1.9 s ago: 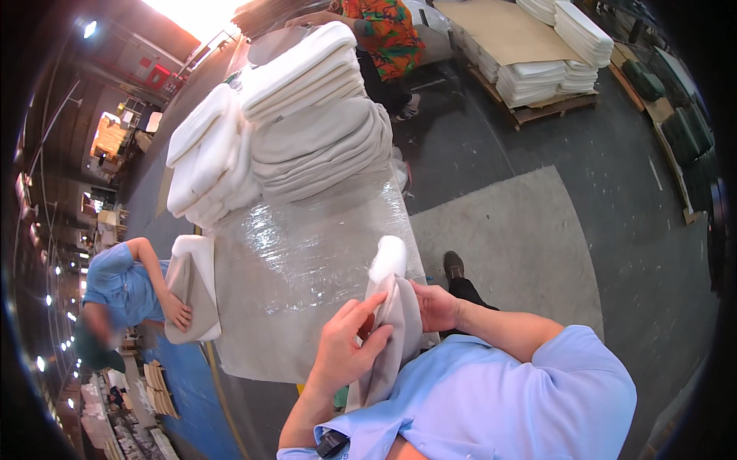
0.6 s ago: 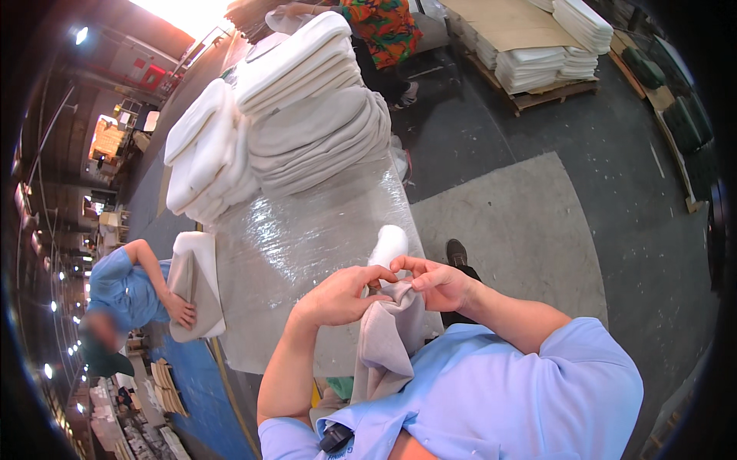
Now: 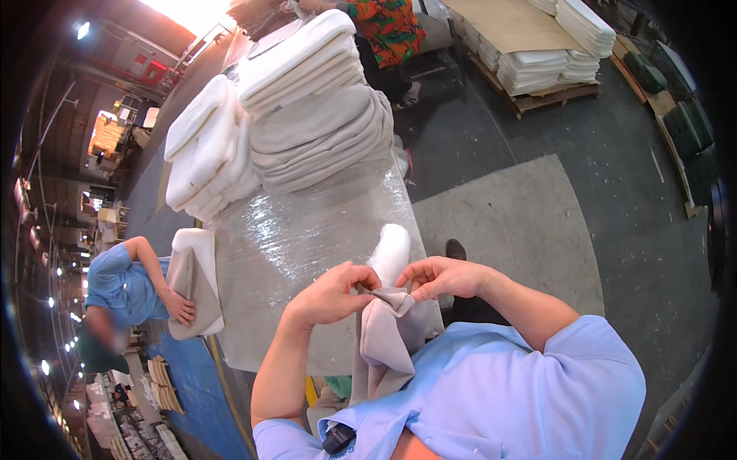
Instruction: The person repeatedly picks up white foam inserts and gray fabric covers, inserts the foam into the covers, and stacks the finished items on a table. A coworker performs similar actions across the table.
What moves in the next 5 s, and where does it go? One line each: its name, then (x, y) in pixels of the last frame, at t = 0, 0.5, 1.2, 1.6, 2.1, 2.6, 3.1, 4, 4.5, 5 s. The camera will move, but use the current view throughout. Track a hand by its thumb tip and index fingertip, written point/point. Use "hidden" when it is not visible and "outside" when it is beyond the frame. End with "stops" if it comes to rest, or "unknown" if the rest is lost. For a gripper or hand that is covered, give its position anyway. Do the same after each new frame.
gray fabric cover: (386, 343) (378, 341) (377, 333) (376, 335) (371, 331) (372, 314) (376, 289) (418, 284) stops
white foam insert: (390, 253) (388, 252) (391, 251) (390, 249) (390, 248) (387, 236) (388, 224) hidden hidden hidden
left hand: (375, 302)/(378, 292) (379, 286)/(375, 296) (386, 278)/(384, 287) (388, 288)/(380, 292) (389, 284)/(378, 286) (388, 259)/(390, 245) (389, 232)/(389, 228) (436, 228)/(436, 234) (441, 229)/(436, 233) (448, 233)/(442, 237)
right hand: (415, 300)/(401, 290) (403, 282)/(404, 281) (402, 293)/(407, 290) (401, 289)/(410, 288) (396, 288)/(396, 291) (396, 262)/(392, 257) (394, 228)/(391, 235) (434, 231)/(423, 238) (438, 231)/(429, 235) (451, 232)/(443, 242)

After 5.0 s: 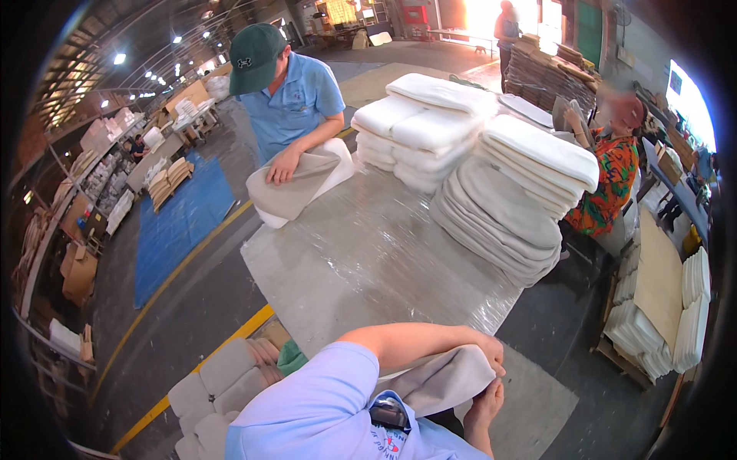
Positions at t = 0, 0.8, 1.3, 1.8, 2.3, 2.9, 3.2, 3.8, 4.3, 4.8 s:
gray fabric cover: (443, 382) (441, 386) (439, 401) (432, 396) (430, 396) (413, 397) (415, 398) (412, 402) (403, 398) (385, 341)
left hand: (499, 376)/(489, 372) (499, 376)/(493, 373) (496, 373)/(487, 372) (485, 366)/(477, 367) (479, 357)/(465, 363) (437, 348)/(429, 352) (425, 357)/(414, 360) (374, 387)/(360, 389) (348, 390)/(342, 396) (320, 370)/(325, 371)
right hand: (499, 377)/(486, 376) (509, 364)/(494, 360) (498, 370)/(491, 372) (485, 365)/(482, 368) (483, 363)/(479, 366) (479, 358)/(472, 363) (480, 359)/(475, 362) (486, 356)/(470, 356) (477, 364)/(482, 343) (420, 353)/(426, 325)

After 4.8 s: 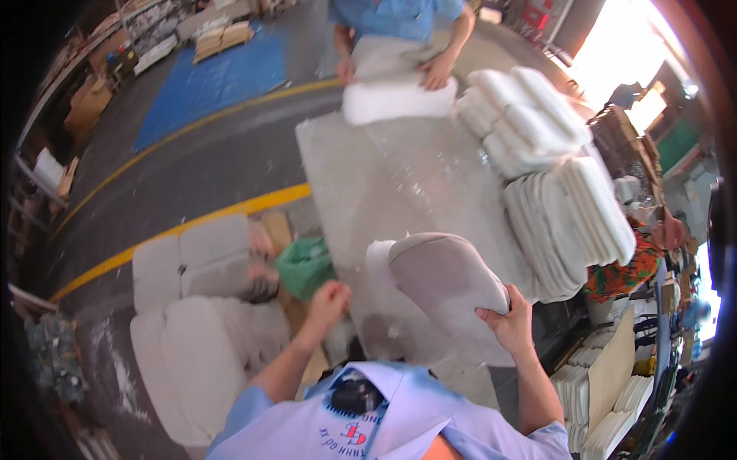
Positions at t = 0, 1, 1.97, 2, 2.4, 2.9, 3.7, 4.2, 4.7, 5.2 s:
gray fabric cover: (447, 287) (433, 339) (419, 359) (419, 359) (422, 367) (432, 366) (417, 354) (416, 343) (425, 344) (437, 347)
white foam insert: (380, 258) (481, 330) (467, 330) (467, 331) (470, 337) (468, 328) (459, 324) (462, 329) (476, 328) (486, 334)
left hand: (351, 287)/(352, 290) (427, 326)/(423, 327) (452, 333)/(439, 340) (452, 334)/(440, 341) (454, 335)/(445, 336) (458, 338)/(455, 336) (447, 337)/(440, 337) (436, 324)/(422, 327) (449, 324)/(439, 329) (465, 329)/(450, 334)
right hand: (476, 313)/(491, 291) (425, 370)/(415, 358) (479, 349)/(474, 342) (479, 349)/(474, 343) (473, 365)/(467, 363) (475, 346)/(468, 341) (470, 330)/(470, 329) (447, 352)/(450, 338) (465, 346)/(465, 339) (477, 354)/(480, 346)

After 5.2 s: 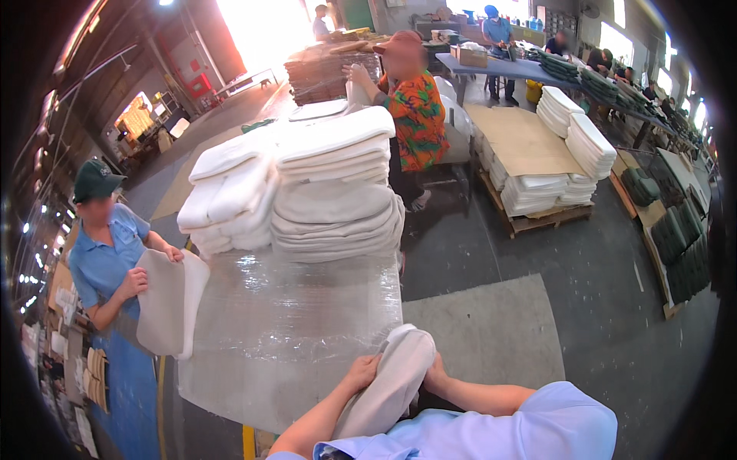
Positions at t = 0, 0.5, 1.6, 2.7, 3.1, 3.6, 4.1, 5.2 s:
gray fabric cover: (389, 385) (393, 382) (398, 399) (382, 396) (385, 391) (395, 399) (402, 391) (409, 399)
white foam insert: (400, 331) (410, 327) (409, 341) (406, 347) (407, 342) (411, 349) (407, 337) (415, 341)
left hand: (385, 351)/(389, 363) (383, 348)/(382, 357) (401, 368)/(399, 382) (381, 352)/(382, 357) (382, 350)/(386, 351) (392, 353)/(388, 358) (393, 358)/(394, 352) (403, 364)/(408, 355)
right hand: (412, 351)/(408, 343) (421, 345)/(417, 344) (438, 336)/(410, 350) (422, 359)/(405, 374) (424, 349)/(406, 367) (400, 361)/(396, 369) (421, 330)/(420, 332) (429, 338)/(431, 337)

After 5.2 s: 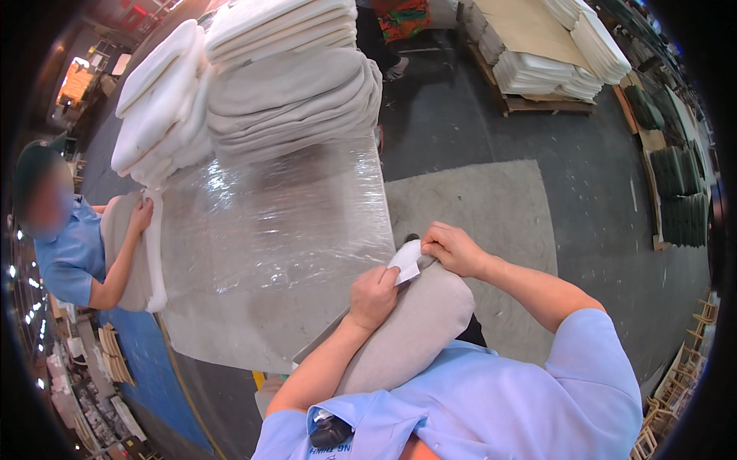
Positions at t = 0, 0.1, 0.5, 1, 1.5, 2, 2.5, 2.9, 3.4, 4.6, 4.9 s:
gray fabric cover: (405, 328) (405, 328) (406, 330) (412, 327) (424, 331) (415, 328) (421, 331) (416, 338) (405, 328) (405, 306) (405, 309)
white foam insert: (407, 252) (407, 251) (411, 253) (425, 254) (430, 262) (426, 260) hidden hidden hidden hidden hidden
left hand: (393, 282)/(398, 271) (394, 282)/(398, 272) (395, 285)/(402, 274) (425, 265)/(416, 269) (424, 260)/(416, 260) (422, 261)/(412, 261) (427, 260)/(416, 262) (424, 263)/(417, 262) (438, 263)/(440, 269) (396, 284)/(404, 269) (402, 287)/(409, 267)
right hand: (424, 247)/(425, 245) (423, 246)/(425, 247) (425, 253)/(427, 259) (433, 253)/(440, 260) (433, 259)/(437, 266) (432, 258)/(434, 263) (429, 268)/(431, 271) (425, 281)/(421, 283) (425, 278)/(418, 283) (453, 241)/(425, 254) (451, 240)/(427, 254)

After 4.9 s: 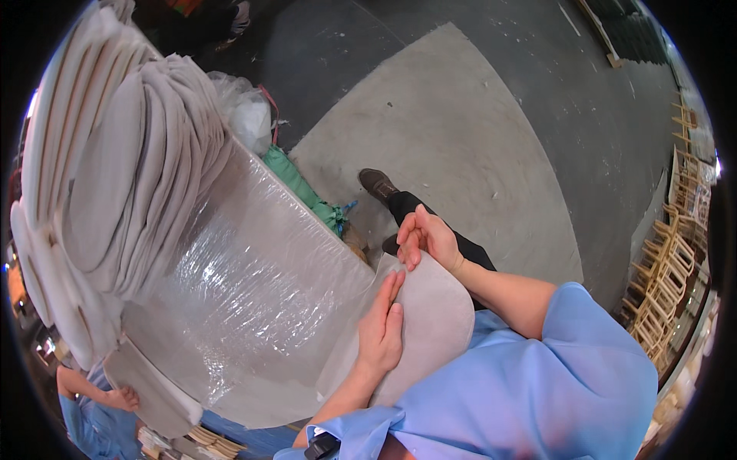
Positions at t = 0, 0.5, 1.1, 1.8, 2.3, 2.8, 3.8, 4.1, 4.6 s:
gray fabric cover: (415, 328) (411, 331) (389, 346) (310, 439) (366, 382) (368, 337) (380, 336) (398, 352) (380, 342)
white foam insert: hidden hidden hidden (195, 415) (365, 299) (391, 254) (403, 248) (426, 264) hidden
left hand: (396, 307)/(389, 273) (385, 289)/(377, 265) (412, 395)/(399, 378) (338, 453)/(309, 450) (374, 423)/(343, 415) (378, 385)/(340, 371) (404, 372)/(389, 337) (454, 259)/(442, 251) (420, 262)/(408, 253)
right hand: (419, 205)/(400, 241) (384, 213)/(382, 236) (397, 263)/(397, 247) (327, 361)/(301, 326) (379, 328)/(369, 317) (386, 287)/(383, 286) (413, 278)/(404, 285) (419, 285)/(408, 292) (412, 267)/(406, 278)

